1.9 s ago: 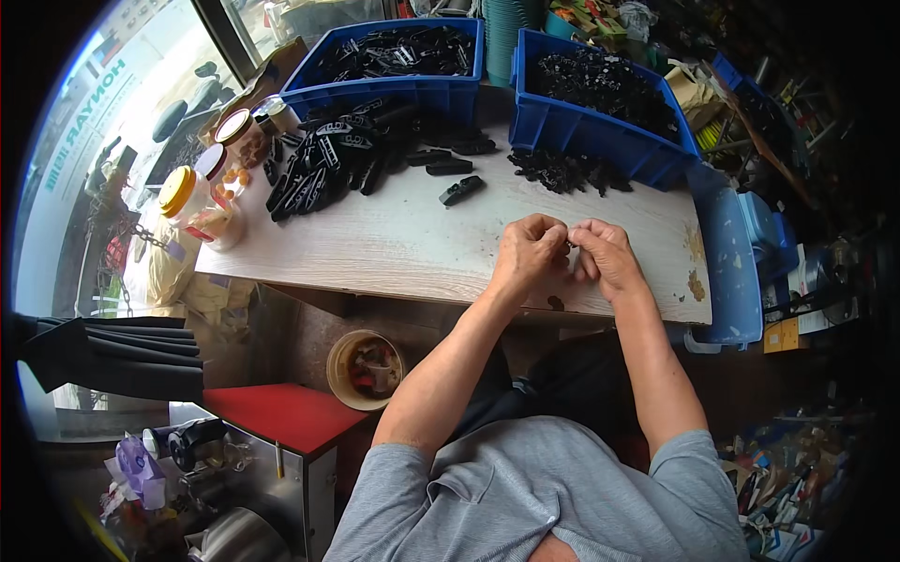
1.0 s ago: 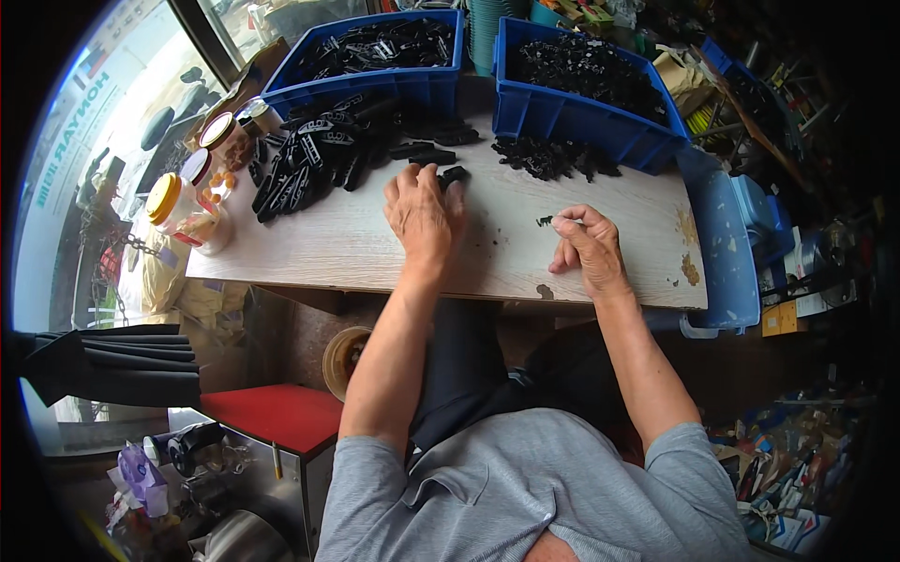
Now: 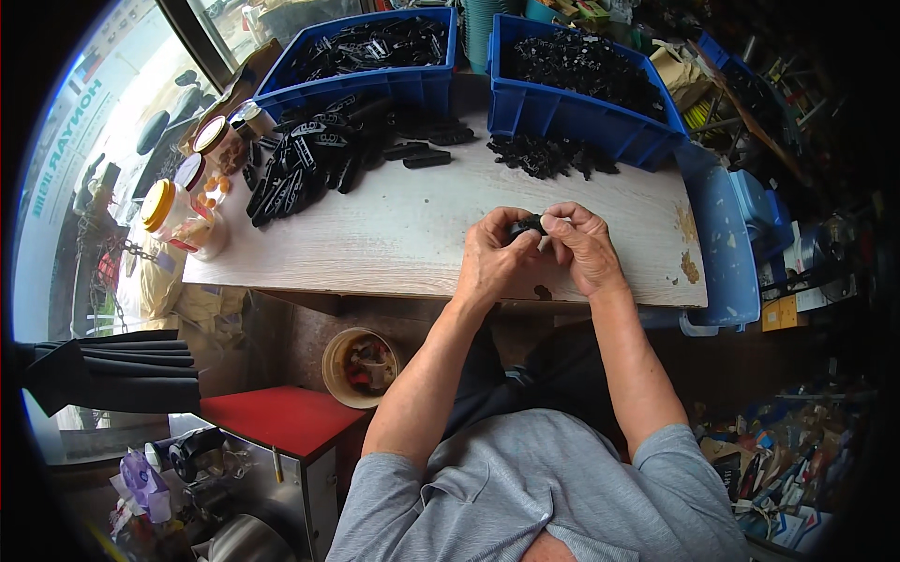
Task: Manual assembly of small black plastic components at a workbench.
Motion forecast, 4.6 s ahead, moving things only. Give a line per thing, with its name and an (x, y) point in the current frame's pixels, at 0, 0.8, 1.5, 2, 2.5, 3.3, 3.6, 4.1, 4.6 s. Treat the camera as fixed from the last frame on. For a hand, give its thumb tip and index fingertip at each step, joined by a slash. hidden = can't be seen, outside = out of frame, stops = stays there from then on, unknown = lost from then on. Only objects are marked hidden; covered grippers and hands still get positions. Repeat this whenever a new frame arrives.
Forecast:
black oblong plastic housing: (525, 228) (529, 230) (683, 198) hidden hidden hidden hidden hidden hidden
black oblong plastic housing: (426, 160) (426, 160) (456, 167) (480, 188) (495, 202) (490, 209) (490, 209) (490, 209) (484, 202)
small black insert with spring: hidden hidden hidden hidden (593, 173) (558, 231) (557, 238) (542, 231) (546, 232)
left hand: (536, 233)/(532, 223) (521, 219)/(524, 223) (442, 185)/(445, 166) (476, 214)/(483, 194) (486, 204)/(476, 208) (556, 240)/(554, 221) (550, 238)/(547, 238) (536, 227)/(536, 228) (506, 211)/(490, 204)
right hand: (548, 221)/(547, 218) (539, 210)/(544, 237) (660, 196)/(655, 205) (584, 176)/(593, 182) (596, 174)/(597, 181) (567, 227)/(566, 243) (562, 228)/(561, 246) (549, 232)/(548, 228) (560, 228)/(557, 227)

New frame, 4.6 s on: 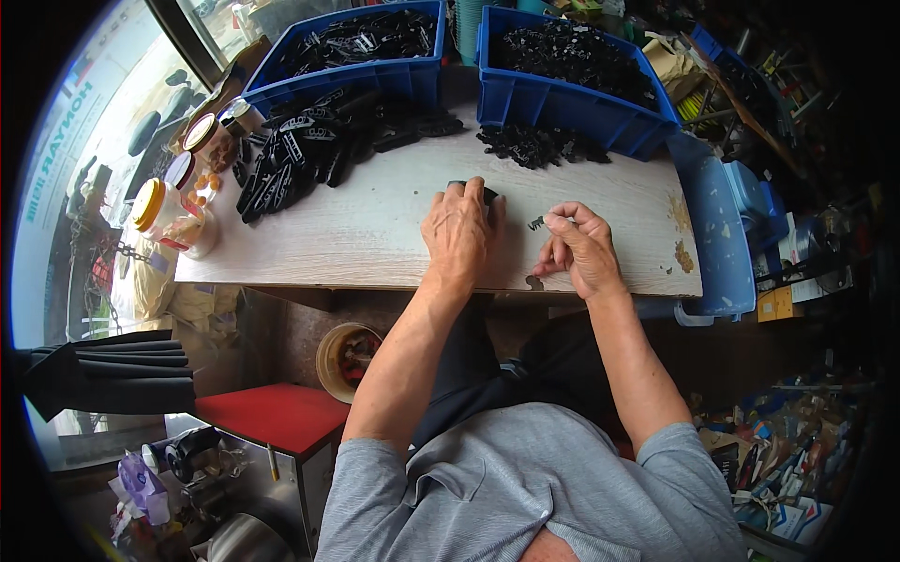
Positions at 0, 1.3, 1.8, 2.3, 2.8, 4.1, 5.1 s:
black oblong plastic housing: (474, 192) (529, 226) (542, 225) (533, 232) (603, 203) hidden hidden
black oblong plastic housing: (395, 140) (395, 140) (395, 140) (395, 140) hidden (470, 186) (475, 197)
left hand: (496, 201)/(480, 194) (542, 234)/(537, 223) (538, 218)/(537, 224) (525, 221)/(528, 224) (408, 154)/(398, 127) (466, 197)/(463, 182) (469, 205)/(463, 192)
right hand: (551, 218)/(548, 216) (555, 215)/(554, 211) (554, 216)/(551, 214) (540, 216)/(545, 237) (618, 195)/(612, 210) (566, 141)/(572, 148) (566, 143)/(573, 150)

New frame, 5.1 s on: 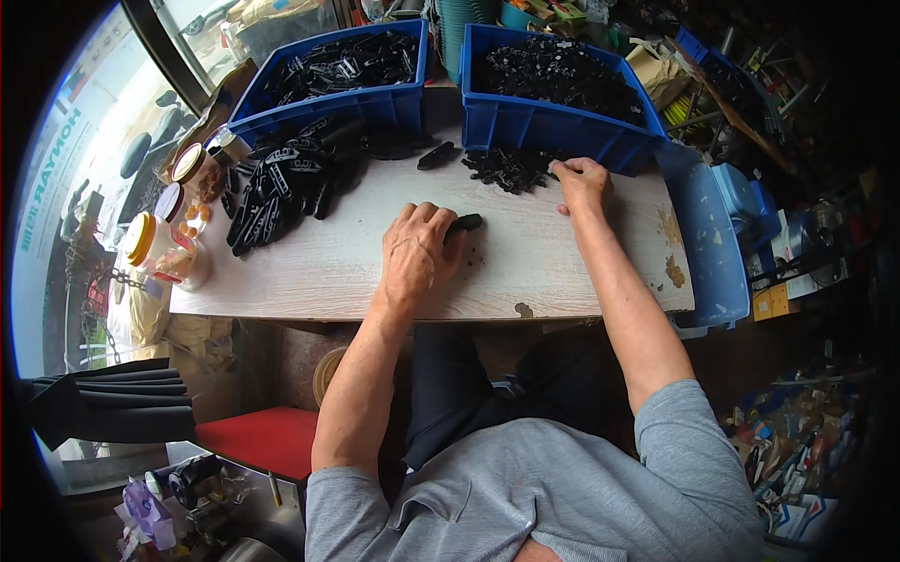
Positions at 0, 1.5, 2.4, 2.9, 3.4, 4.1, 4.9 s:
black oblong plastic housing: (463, 225) (449, 215) (446, 219) (446, 219) (446, 219) (446, 219) (461, 221)
small black insert with spring: hidden (549, 184) (566, 205) (556, 214) (538, 225) (534, 234) (537, 234)
left hand: (457, 233)/(450, 220) (448, 223)/(438, 212) (532, 254)/(527, 247) (555, 232)/(550, 225) (530, 222)/(531, 220) (525, 231)/(525, 229) (473, 239)/(461, 223)
right hand: (553, 163)/(561, 169) (551, 184)/(558, 183) (566, 209)/(571, 215) (560, 218)/(559, 225) (549, 226)/(546, 223) (541, 239)/(541, 231) (549, 233)/(549, 233)

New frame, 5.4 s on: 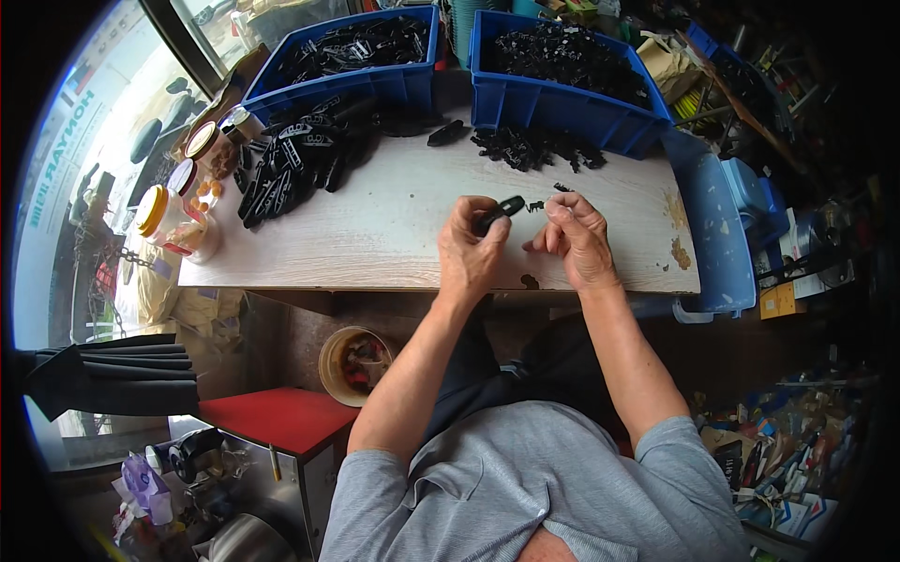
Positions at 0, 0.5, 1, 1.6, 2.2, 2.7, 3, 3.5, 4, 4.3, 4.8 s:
black oblong plastic housing: (499, 212) (522, 221) (528, 218) (574, 214) hidden hidden hidden hidden hidden hidden hidden
black oblong plastic housing: (447, 133) (447, 133) (447, 133) (447, 133) (453, 164) (460, 182) stops
small black insert with spring: (562, 188) (562, 188) (562, 188) (562, 188) (562, 188) (570, 187) (570, 190) (554, 212) (541, 208) stops
left hand: (504, 219)/(495, 205) (540, 227)/(533, 216) (523, 212)/(524, 218) (479, 166)/(469, 145) (448, 171)/(440, 163) (446, 190)/(436, 175) (436, 187)/(433, 178) (544, 229)/(544, 207) (528, 207)/(532, 213) (525, 207)/(521, 203) (478, 209)/(470, 194)
right hand: (552, 206)/(549, 206) (547, 212)/(546, 208) (538, 205)/(540, 219) (592, 201)/(593, 223) (606, 189)/(608, 195) (573, 201)/(579, 205) (576, 201)/(579, 210) (560, 211)/(562, 225) (552, 206)/(548, 211) stops

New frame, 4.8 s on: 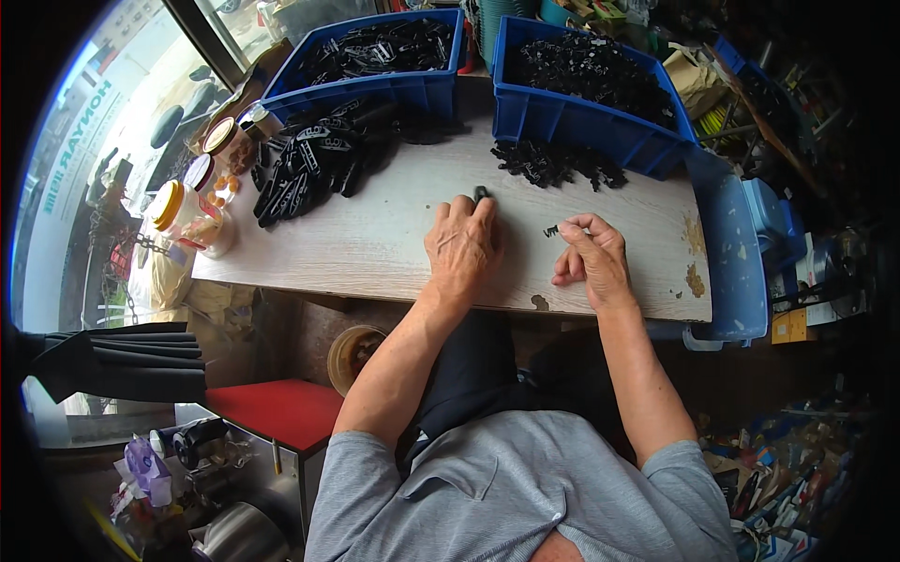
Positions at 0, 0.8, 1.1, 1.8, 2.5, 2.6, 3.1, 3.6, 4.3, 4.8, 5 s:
black oblong plastic housing: (481, 197) (534, 237) (533, 236) (538, 242) (544, 244) (545, 244) (595, 221) hidden hidden hidden hidden
black oblong plastic housing: hidden hidden hidden hidden hidden hidden (453, 176) (458, 177) (469, 201) stops
small black insert with spring: hidden hidden hidden hidden hidden hidden hidden hidden (592, 183) (563, 223) (562, 229)
left hand: (494, 224)/(487, 207) (547, 241)/(541, 229) (546, 243)/(543, 232) (531, 231)/(533, 234) (430, 148)/(437, 123) (432, 156)/(439, 131) (446, 194)/(444, 164) (455, 186)/(445, 172) (509, 253)/(506, 232) (555, 226)/(555, 208) (556, 228)/(557, 221)
right hand: (564, 224)/(564, 230) (558, 227)/(556, 225) (555, 228)/(554, 225) (545, 227)/(552, 249) (559, 227)/(567, 246) (562, 226)/(568, 244) (615, 214)/(610, 235) (646, 200)/(645, 209) (594, 185)/(598, 190) (577, 216)/(577, 234) (570, 217)/(568, 236)

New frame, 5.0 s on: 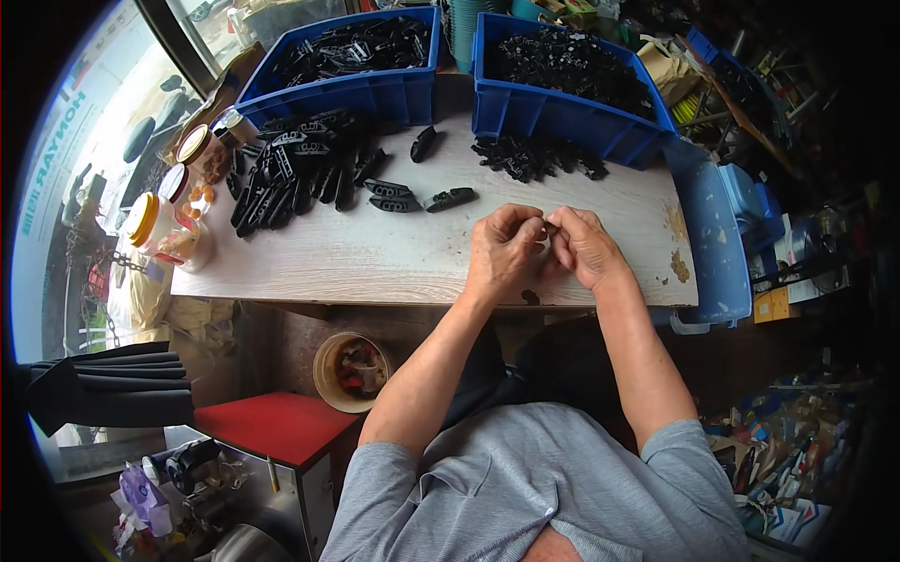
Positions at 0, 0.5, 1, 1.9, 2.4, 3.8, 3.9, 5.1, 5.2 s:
black oblong plastic housing: (450, 198) (450, 198) (475, 200) (516, 232) (531, 234) hidden hidden hidden hidden
left hand: (539, 222)/(540, 216) (517, 214)/(517, 207) (470, 210)/(463, 199) (534, 232)/(532, 227) (522, 228)/(525, 224) (403, 201)/(396, 198) (392, 202)/(387, 198) (383, 254)/(379, 244) (384, 254)/(380, 244)
right hand: (553, 211)/(552, 230) (541, 220)/(541, 221) (547, 213)/(547, 215) (542, 222)/(541, 219) (533, 220)/(537, 237) (589, 169)/(591, 173) (585, 168)/(588, 169) (576, 167)/(578, 165) (574, 167)/(576, 167)

